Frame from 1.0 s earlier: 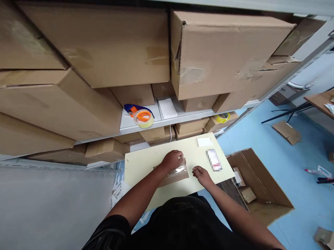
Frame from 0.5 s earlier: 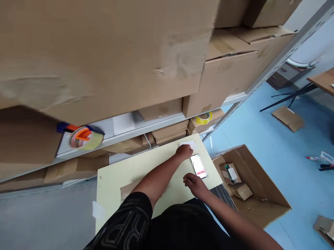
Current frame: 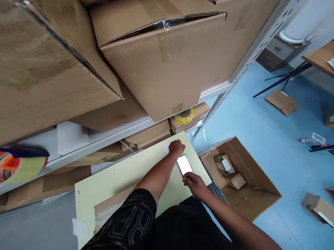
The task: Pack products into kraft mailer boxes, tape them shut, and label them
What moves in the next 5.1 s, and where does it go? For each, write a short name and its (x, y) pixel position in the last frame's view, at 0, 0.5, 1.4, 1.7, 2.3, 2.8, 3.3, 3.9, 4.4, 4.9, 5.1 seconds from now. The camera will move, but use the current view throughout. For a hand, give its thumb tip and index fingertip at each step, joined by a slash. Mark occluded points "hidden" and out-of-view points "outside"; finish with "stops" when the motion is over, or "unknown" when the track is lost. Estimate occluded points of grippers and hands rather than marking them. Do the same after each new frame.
white adhesive label: (171, 147) (176, 146) (160, 151) (156, 155) (129, 178) (76, 226) outside outside outside outside outside
left hand: (183, 145)/(180, 146) (179, 146)/(178, 149) (155, 149)/(156, 154) (147, 158)/(148, 160) (129, 185)/(132, 178) outside/(55, 245) outside outside outside outside outside
right hand: (184, 179)/(182, 181) (180, 177)/(178, 178) (170, 151)/(166, 144) (170, 151)/(166, 144) (128, 186)/(129, 176) (95, 215)/(105, 213) outside/(77, 238) (71, 249)/(87, 237) (78, 248)/(94, 234) outside/(93, 241) outside/(94, 244)

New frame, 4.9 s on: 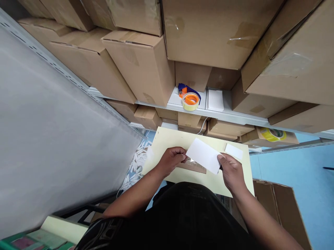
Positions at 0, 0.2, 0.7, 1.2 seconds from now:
white adhesive label: (204, 156) (204, 158) (206, 162) (207, 165)
left hand: (186, 157)/(186, 159) (185, 159)/(185, 161) (186, 162)/(186, 165) (188, 164)/(188, 167)
right hand: (219, 155)/(215, 157) (219, 157)/(214, 159) (221, 161)/(216, 163) (222, 164)/(217, 166)

